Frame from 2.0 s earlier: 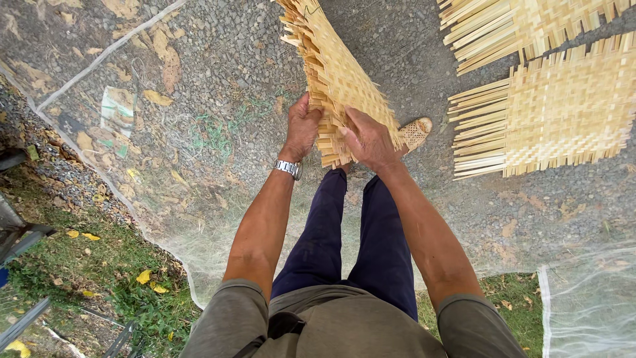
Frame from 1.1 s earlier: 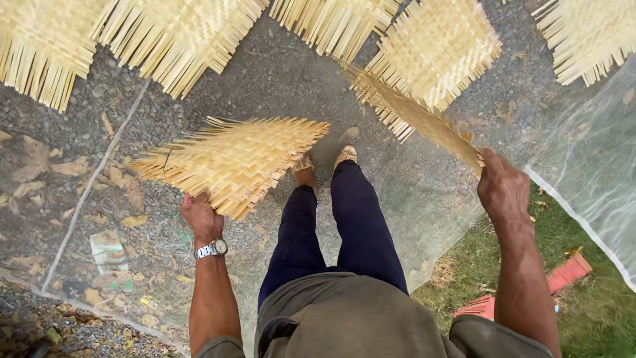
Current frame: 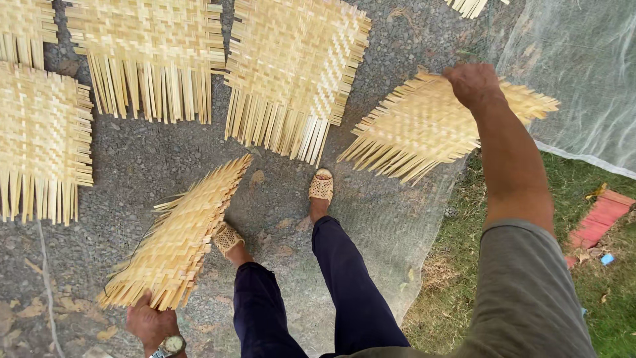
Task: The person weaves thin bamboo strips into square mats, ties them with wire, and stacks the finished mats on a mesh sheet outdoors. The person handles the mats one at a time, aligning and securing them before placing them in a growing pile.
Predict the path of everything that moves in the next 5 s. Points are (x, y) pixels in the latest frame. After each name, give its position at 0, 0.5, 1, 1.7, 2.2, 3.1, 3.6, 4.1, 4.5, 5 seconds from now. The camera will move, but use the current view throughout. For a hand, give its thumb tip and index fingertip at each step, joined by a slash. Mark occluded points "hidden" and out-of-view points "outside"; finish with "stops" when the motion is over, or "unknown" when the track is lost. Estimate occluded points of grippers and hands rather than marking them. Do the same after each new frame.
woven bamboo mat: (437, 124) (405, 81) stops
bundle of woven bamboo mats with wire: (181, 242) (197, 242) (181, 263) (140, 302) (131, 316) (126, 321) (144, 312) (185, 289) stops
left hand: (145, 291)/(137, 284) (184, 283)/(174, 281) (181, 302)/(174, 292) (137, 337)/(149, 314) (147, 339)/(149, 319) (174, 325)/(167, 311) (216, 310)/(187, 311) (224, 303)/(203, 294) (229, 292)/(223, 285) (222, 300)/(219, 286)
right hand: (458, 79)/(448, 74) (288, 189)/(289, 175) (211, 315)/(203, 292) (164, 339)/(163, 328) (135, 338)/(146, 327) (106, 343)/(130, 328) (145, 319)/(161, 310) (214, 293)/(219, 287) (217, 311)/(213, 293) (207, 304)/(208, 299)

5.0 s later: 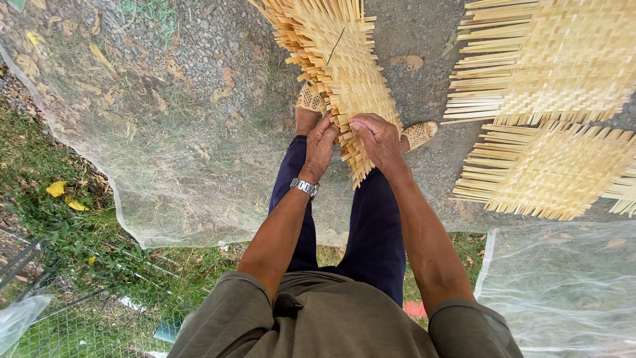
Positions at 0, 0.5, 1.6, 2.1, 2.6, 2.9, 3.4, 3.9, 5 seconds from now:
woven bamboo mat: hidden hidden outside (289, 2) outside outside outside stops
bundle of woven bamboo mats with wire: (340, 78) (339, 77) (304, 91) (146, 112) (200, 90) (238, 69) (240, 72) (216, 66) (202, 139)
left hand: (337, 126)/(340, 110) (340, 118)/(338, 112) (265, 125)/(266, 142) (124, 143)/(129, 162) (169, 128)/(173, 140) (199, 111)/(204, 120) (233, 112)/(244, 122) (242, 105)/(243, 94) (169, 169)/(162, 157)
right hand: (354, 124)/(353, 118) (372, 111)/(366, 113) (420, 97)/(422, 69) outside outside outside (254, 122)/(258, 93) (254, 97)/(260, 83) (359, 158)/(333, 129)

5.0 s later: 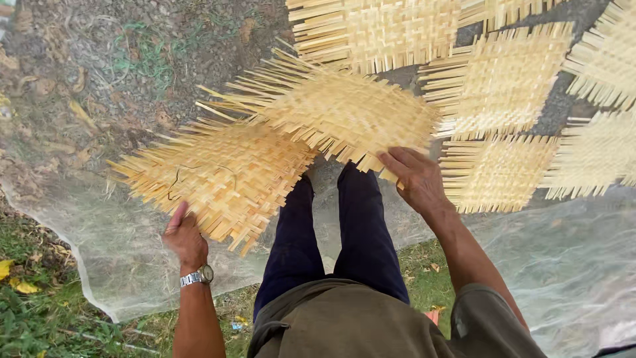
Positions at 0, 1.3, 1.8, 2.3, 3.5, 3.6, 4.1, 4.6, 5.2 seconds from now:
woven bamboo mat: (343, 114) (413, 141) (413, 131) stops
bundle of woven bamboo mats with wire: (224, 179) (247, 171) (251, 174) (241, 160) (265, 156) (264, 156) (277, 151) (270, 142) (257, 182)
left hand: (193, 212)/(185, 201) (206, 198)/(199, 186) (217, 198)/(209, 184) (196, 188)/(189, 175) (238, 188)/(224, 173) (242, 189)/(218, 173) (248, 176)/(228, 163) (249, 175)/(244, 167) (197, 209)/(193, 201)
right hand: (402, 172)/(383, 150) (453, 119)/(457, 107) (358, 188)/(364, 177) (379, 182)/(390, 185) (346, 191)/(352, 174) (324, 209)/(326, 183) (296, 206)/(298, 179) (292, 188)/(292, 173) (377, 193)/(384, 186)

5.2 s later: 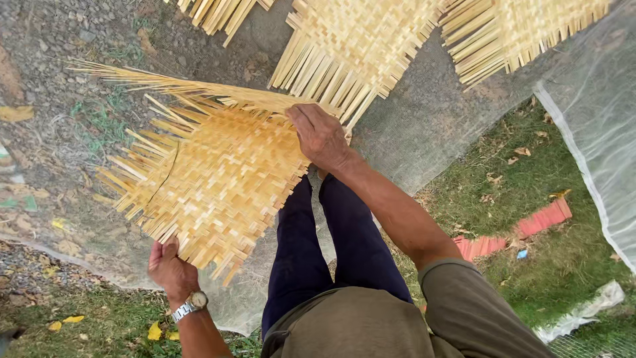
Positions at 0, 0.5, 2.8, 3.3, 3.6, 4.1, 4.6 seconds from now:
woven bamboo mat: (229, 95) (372, 120) (434, 135) (445, 106) stops
bundle of woven bamboo mats with wire: (219, 184) (216, 190) (178, 173) (195, 167) (225, 158) (159, 180) outside
left hand: (172, 239)/(163, 235) (154, 220)/(143, 215) (141, 212)/(141, 200) (136, 215)/(128, 205) (145, 199)/(134, 190) (58, 214)/(43, 185) (173, 318)/(170, 320)
right hand: (299, 122)/(294, 110) (471, 208)/(475, 198) (493, 85)/(500, 73) (392, 184)/(395, 169) (348, 191)/(364, 147) (269, 177)/(237, 166) outside

